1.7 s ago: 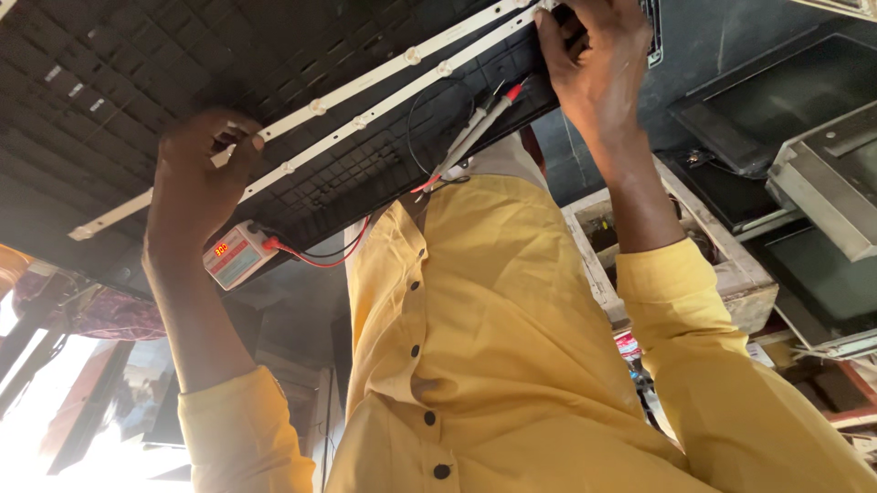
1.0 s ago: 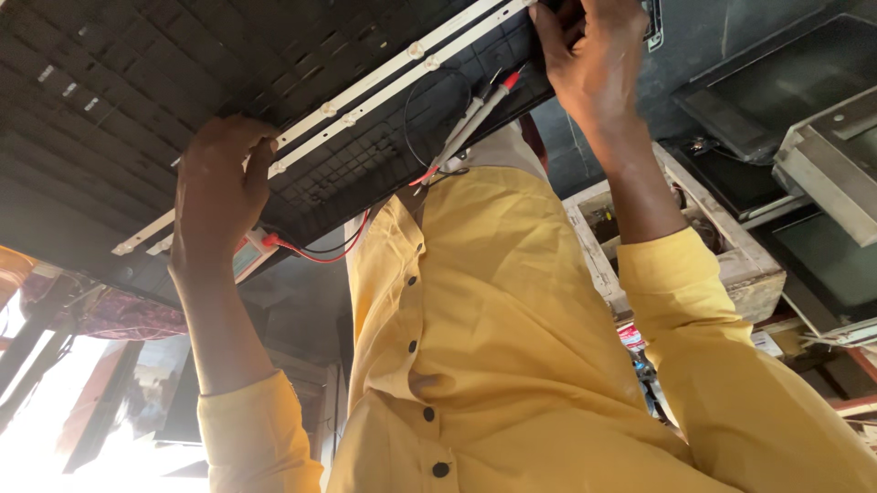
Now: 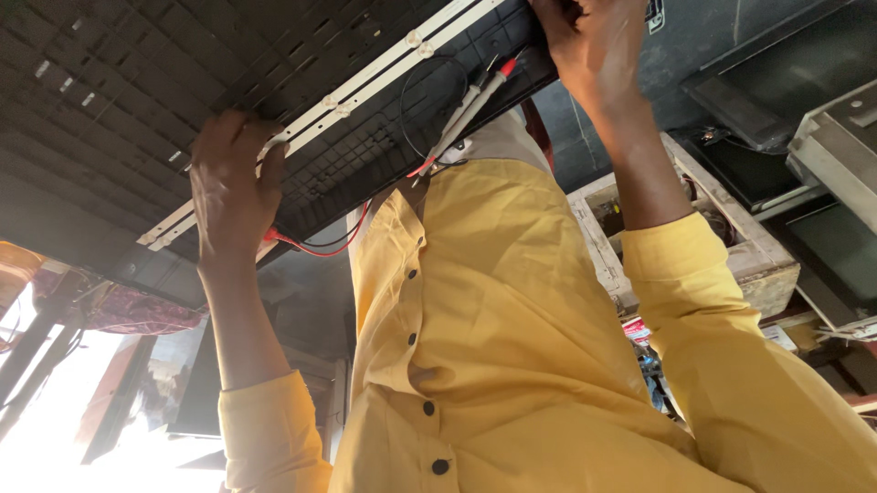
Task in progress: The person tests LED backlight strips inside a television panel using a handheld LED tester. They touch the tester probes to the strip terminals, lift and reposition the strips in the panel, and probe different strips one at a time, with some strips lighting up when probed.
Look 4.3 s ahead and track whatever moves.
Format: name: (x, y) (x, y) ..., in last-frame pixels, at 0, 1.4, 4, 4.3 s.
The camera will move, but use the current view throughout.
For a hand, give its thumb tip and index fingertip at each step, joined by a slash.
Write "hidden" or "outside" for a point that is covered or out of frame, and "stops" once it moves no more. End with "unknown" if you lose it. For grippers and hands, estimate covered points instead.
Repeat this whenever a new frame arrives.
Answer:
white LED backlight strip: (345, 90) (318, 115) (334, 61) (249, 155)
right hand: outside/(550, 4) outside outside outside

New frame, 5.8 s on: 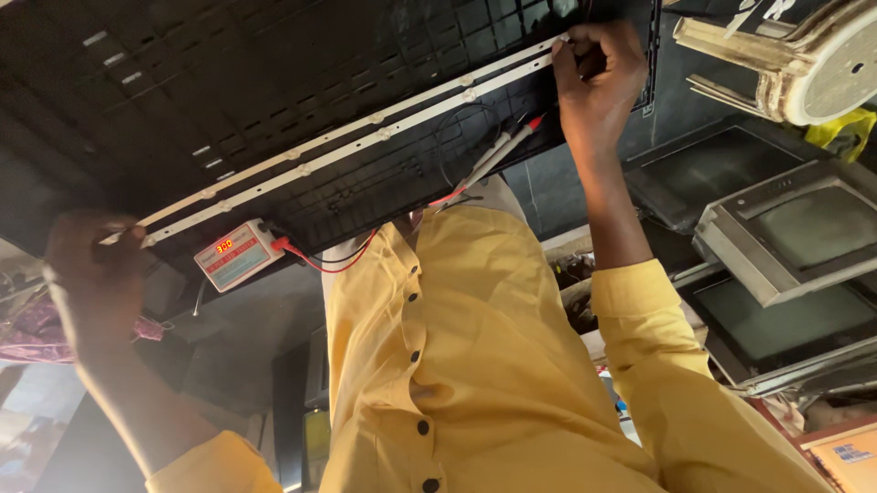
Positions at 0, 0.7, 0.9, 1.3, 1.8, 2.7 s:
white LED backlight strip: (343, 131) (315, 81) (292, 38) (302, 24) (308, 19) (310, 14)
left hand: (137, 236)/(128, 231) (39, 210)/(20, 205) (26, 177)/(19, 176) (40, 149)/(31, 149) (46, 152)/(49, 162) (64, 150)/(53, 150)
right hand: (559, 41)/(569, 42) outside outside outside outside outside

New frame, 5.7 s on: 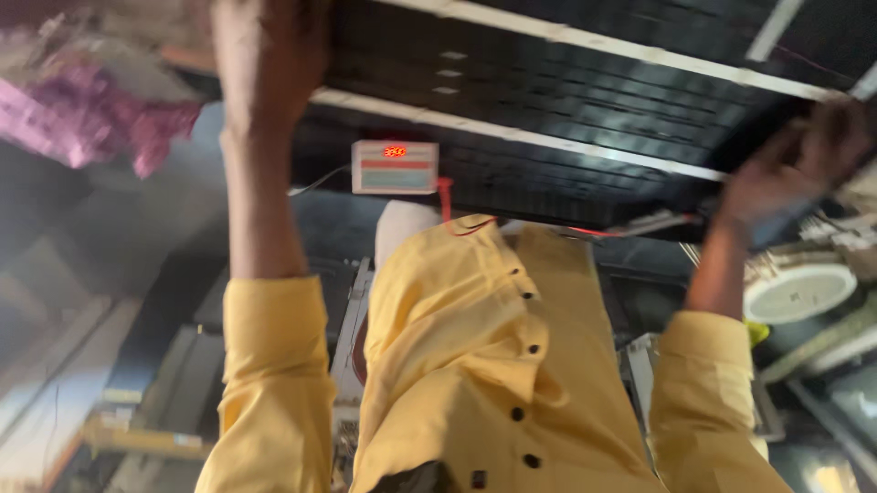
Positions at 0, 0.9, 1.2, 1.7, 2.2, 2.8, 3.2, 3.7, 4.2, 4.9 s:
white LED backlight strip: (569, 36) (585, 49) (605, 53) stops
bunch of white LED strips: hidden (841, 219) (841, 219) (841, 219) outside (868, 192) outside (860, 200) (858, 204) outside
left hand: (310, 3)/outside (374, 16)/outside (542, 40)/(561, 17) (688, 119)/(715, 100) (801, 169)/(840, 153) (822, 186)/(859, 165) (837, 197)/(876, 181) (833, 200)/(861, 188) (844, 206)/outside (842, 205)/(876, 194)
right hand: (800, 129)/(821, 103) (835, 167)/outside outside outside outside outside outside outside outside outside

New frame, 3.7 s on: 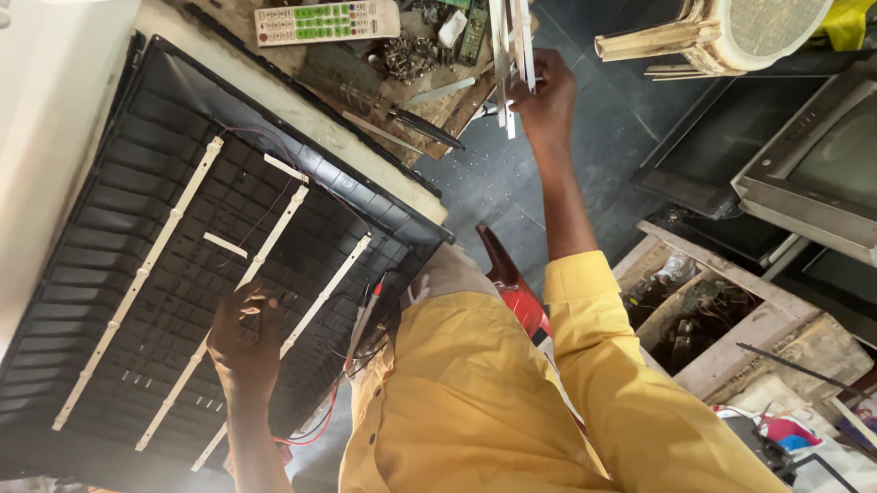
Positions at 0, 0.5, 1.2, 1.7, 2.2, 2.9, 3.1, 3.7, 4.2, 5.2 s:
bunch of white LED strips: (511, 38) (512, 44) (521, 16) outside outside (268, 241) (247, 291) (270, 329) (259, 333) (245, 390)
left hand: (269, 302)/(259, 288) (275, 296)/(266, 280) (272, 300)/(263, 283) (328, 274)/(316, 255) (457, 270)/(453, 229) (301, 383)/(313, 345) (272, 387)/(284, 361) (228, 392)/(224, 353) (181, 427)/(193, 374) (146, 489)/(169, 485)
right hand: (518, 86)/(521, 65) (519, 71)/(527, 64) (513, 62)/(523, 56) (529, 44)/(539, 38) (530, 183)/(564, 164) (486, 354)/(486, 336) (474, 358)/(465, 345) (388, 346)/(376, 340) (376, 337)/(372, 322) (297, 441)/(299, 411)

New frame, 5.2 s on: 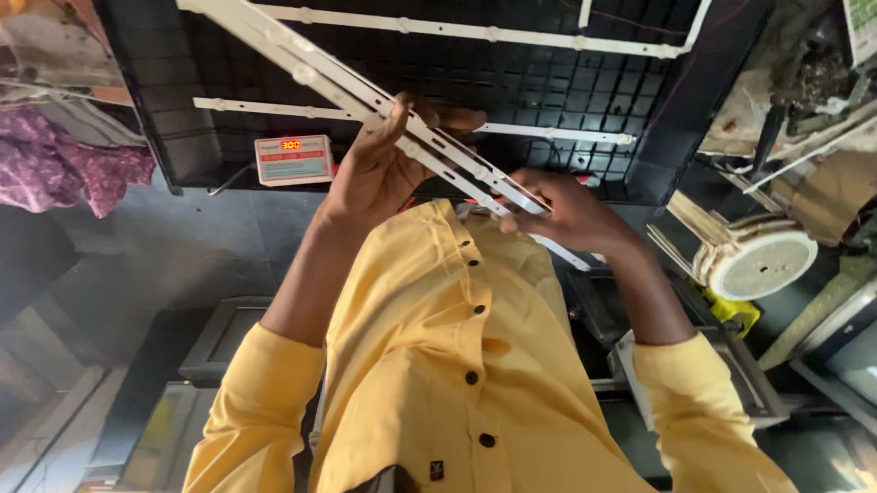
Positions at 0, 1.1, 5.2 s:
left hand: (395, 107)/(421, 133) (363, 131)/(365, 102) outside
right hand: (503, 226)/(501, 200) (449, 156)/(460, 141) unknown

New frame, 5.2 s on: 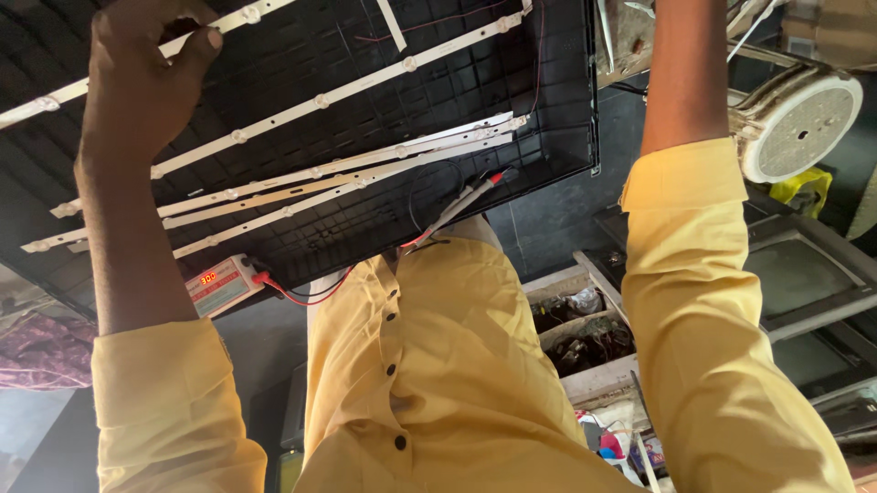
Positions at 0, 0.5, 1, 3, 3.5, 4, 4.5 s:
white LED backlight strip: (206, 34) (262, 36) outside (331, 69) (326, 115) (304, 137) (306, 143)
left hand: (206, 41)/(206, 31) (222, 60)/(220, 43) (255, 26)/(248, 12) (320, 89)/(303, 69) (315, 130)/(307, 110) (291, 153)/(286, 134) (280, 181)/(262, 153)

